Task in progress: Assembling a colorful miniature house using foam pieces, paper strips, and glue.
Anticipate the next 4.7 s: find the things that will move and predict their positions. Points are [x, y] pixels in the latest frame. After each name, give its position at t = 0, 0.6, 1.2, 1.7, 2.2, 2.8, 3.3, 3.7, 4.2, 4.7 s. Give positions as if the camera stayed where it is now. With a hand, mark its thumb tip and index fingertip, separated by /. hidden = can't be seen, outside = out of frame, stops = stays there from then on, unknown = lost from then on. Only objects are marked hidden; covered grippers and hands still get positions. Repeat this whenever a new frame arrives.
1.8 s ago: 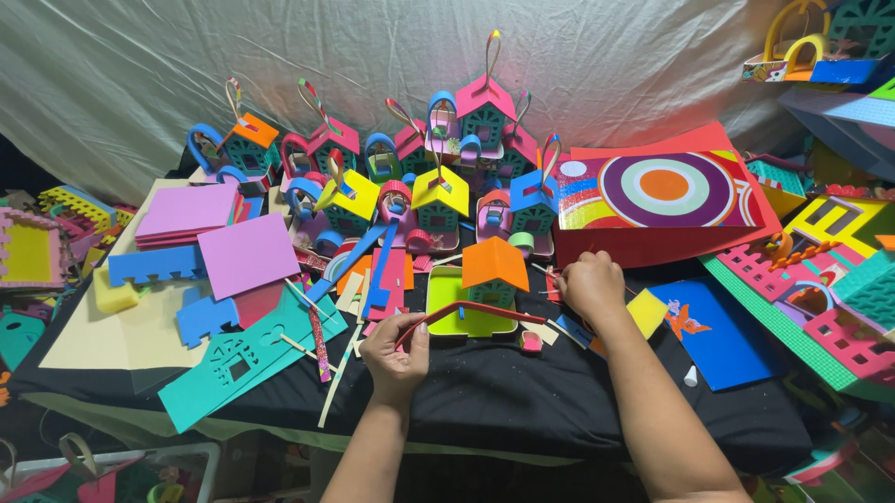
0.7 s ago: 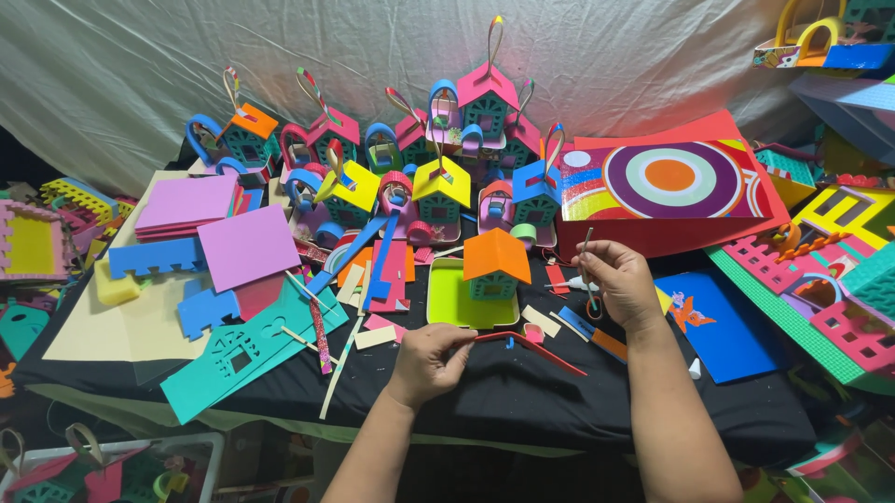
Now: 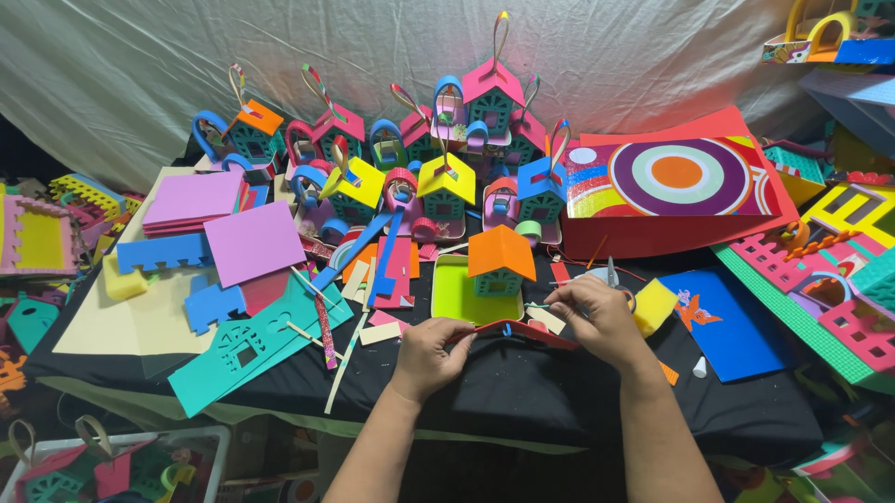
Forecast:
red foam strip with blue loop: [508, 327] [504, 337] [504, 335] [501, 318] [499, 306] [499, 305] [502, 309] [502, 313] [503, 342] [492, 344]
thin pale paper strip: [543, 307] [542, 334] [523, 335] [515, 319] [517, 312] [516, 312] [515, 312] [515, 317] [515, 331] [498, 346]
left hand: [471, 335]/[476, 329] [465, 335]/[469, 334] [467, 332]/[471, 331] [459, 323]/[466, 328] [456, 321]/[459, 324] [461, 326]/[463, 325] [464, 327]/[461, 323] [461, 328]/[459, 323] stops
right hand: [549, 301]/[547, 303] [564, 336]/[560, 334] [533, 333]/[539, 332] [531, 308]/[538, 319] [547, 303]/[542, 318] [553, 299]/[542, 316] [554, 294]/[549, 313] [554, 294]/[549, 311] [539, 305]/[537, 317] [509, 344]/[518, 334]

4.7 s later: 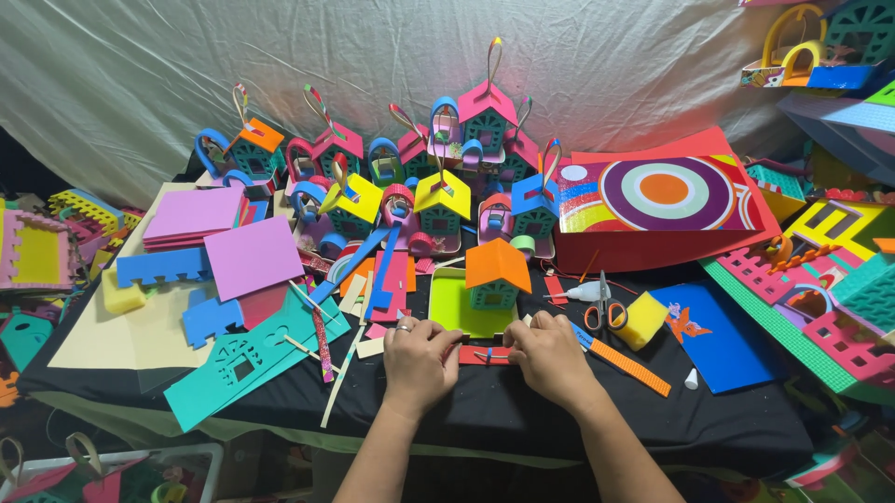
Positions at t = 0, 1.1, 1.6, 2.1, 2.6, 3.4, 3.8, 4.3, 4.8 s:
thin pale paper strip: [495, 358] [498, 351] [502, 352] [498, 347] [491, 350] [511, 342] [503, 345] [503, 345] [511, 345]
tiny pink foam bucket: [529, 342] [529, 342] [529, 342] [538, 326] [496, 348] [497, 349] [487, 335] [518, 344] [529, 350]
left hand: [455, 345]/[461, 338] [459, 362]/[456, 360] [463, 352]/[460, 349] [463, 357]/[461, 356] [506, 370]/[503, 328] [503, 356]/[501, 334] [495, 347]/[483, 325] [519, 366]/[512, 328] [497, 347]/[490, 350]
right hand: [505, 356]/[514, 346] [542, 350]/[536, 350] [538, 333]/[541, 334] [549, 317]/[551, 321] [502, 340]/[505, 344] [517, 342]/[509, 324] [531, 337]/[529, 332] [524, 337]/[520, 328] [590, 302]/[587, 304]

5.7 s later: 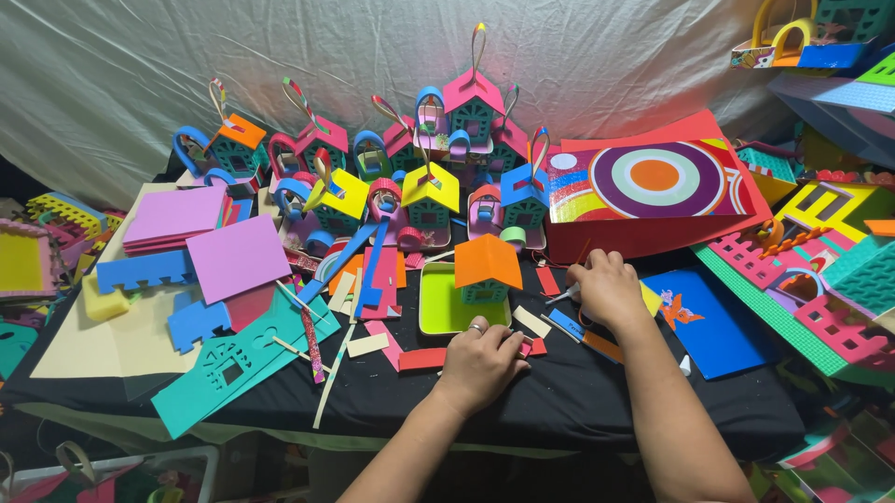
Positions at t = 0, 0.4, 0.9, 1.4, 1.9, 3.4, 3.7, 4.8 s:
small white glue bottle: [575, 291] [577, 287] [582, 296] [576, 263] [571, 299] [546, 319] [550, 316] [544, 328]
left hand: [526, 359]/[521, 334] [523, 357]/[519, 333] [515, 360]/[512, 337] stops
right hand: [578, 297]/[571, 285] [579, 293]/[578, 282] [593, 307]/[583, 290] [573, 266]/[559, 249] [564, 304]/[558, 288] [526, 329]/[529, 304] [531, 325]/[536, 301] [525, 336]/[528, 311]

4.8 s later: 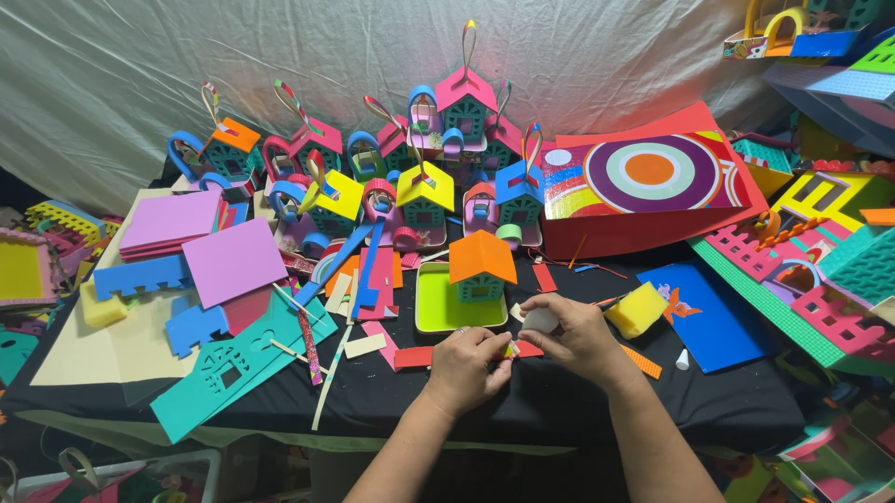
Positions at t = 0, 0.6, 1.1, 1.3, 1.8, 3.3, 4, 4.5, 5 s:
red foam strip with blue loop: [468, 354] [468, 354] [468, 354] [468, 354] [468, 354] [467, 343] [466, 334] stops
thin pale paper strip: hidden [493, 342] [501, 338] [489, 344] hidden [455, 335] [465, 326] [460, 326] [467, 328]
tiny pink foam bucket: [509, 349] [472, 318] [491, 329] [483, 323] [503, 335] [482, 370] [482, 373] stops
small white glue bottle: [540, 323] [569, 310] [539, 312] [537, 321] stops
left hand: [508, 359]/[508, 340] [477, 331]/[464, 307] [492, 341]/[483, 314] [486, 335]/[475, 309] [507, 347]/[499, 321] [482, 379]/[476, 359] [483, 383]/[476, 366] [483, 388]/[473, 378] [479, 386]/[473, 378]
right hand: [522, 331]/[524, 306] [561, 309]/[579, 309] [520, 325]/[510, 325] [497, 334]/[497, 337] [508, 351]/[500, 313] [484, 346]/[484, 338] [481, 343]/[485, 339] [483, 350]/[480, 348] [477, 348]/[488, 344]

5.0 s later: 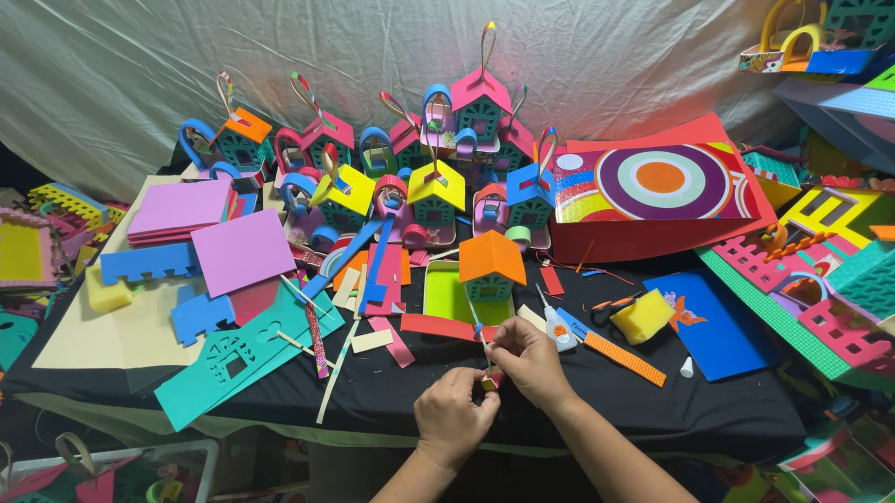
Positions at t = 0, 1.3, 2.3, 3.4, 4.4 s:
red foam strip with blue loop: [477, 333] [486, 332] [483, 339] [481, 354] [501, 352]
thin pale paper strip: [478, 328] [488, 318] [483, 326] [478, 347] [501, 338]
tiny pink foam bucket: [491, 379] [496, 377] [496, 380] [498, 387] [506, 390]
left hand: [486, 386]/[481, 379] [489, 385]/[490, 374] [492, 389]/[492, 377] [492, 391]/[493, 380] [501, 392]/[502, 385]
right hand: [486, 348]/[498, 345] [497, 354]/[511, 359] [497, 363]/[499, 358] [496, 367]/[512, 375] [505, 374]/[510, 360]

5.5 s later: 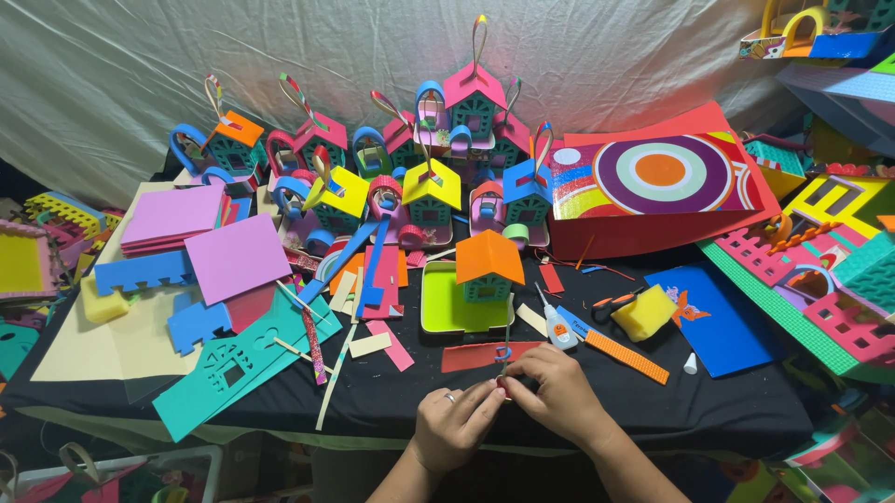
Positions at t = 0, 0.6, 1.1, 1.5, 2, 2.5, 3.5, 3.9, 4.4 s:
red foam strip with blue loop: [502, 354] [505, 336] [510, 318] [493, 320] [497, 320] [503, 326] [505, 317] [500, 320] [506, 330]
thin pale paper strip: [508, 340] [512, 318] [514, 311] [495, 311] [496, 307] [510, 314] hidden hidden hidden
tiny pink foam bucket: [502, 387] [506, 376] [506, 352] [498, 355] [500, 355] [506, 353] [507, 346] [506, 349] [499, 349]
left hand: [497, 402]/[502, 392] [493, 379]/[500, 371] [463, 359]/[475, 335] [438, 295]/[409, 278] [451, 310]/[447, 288] [456, 329]/[458, 323] [503, 359]/[489, 346] [510, 354]/[491, 334] [499, 358]/[479, 321]
right hand: [504, 379]/[506, 376] [511, 370]/[501, 367] [513, 350]/[509, 346] [506, 354]/[506, 354] [510, 338]/[503, 307] [507, 322]/[500, 313] [501, 328]/[490, 322] [503, 320]/[498, 319] [515, 311]/[509, 302]

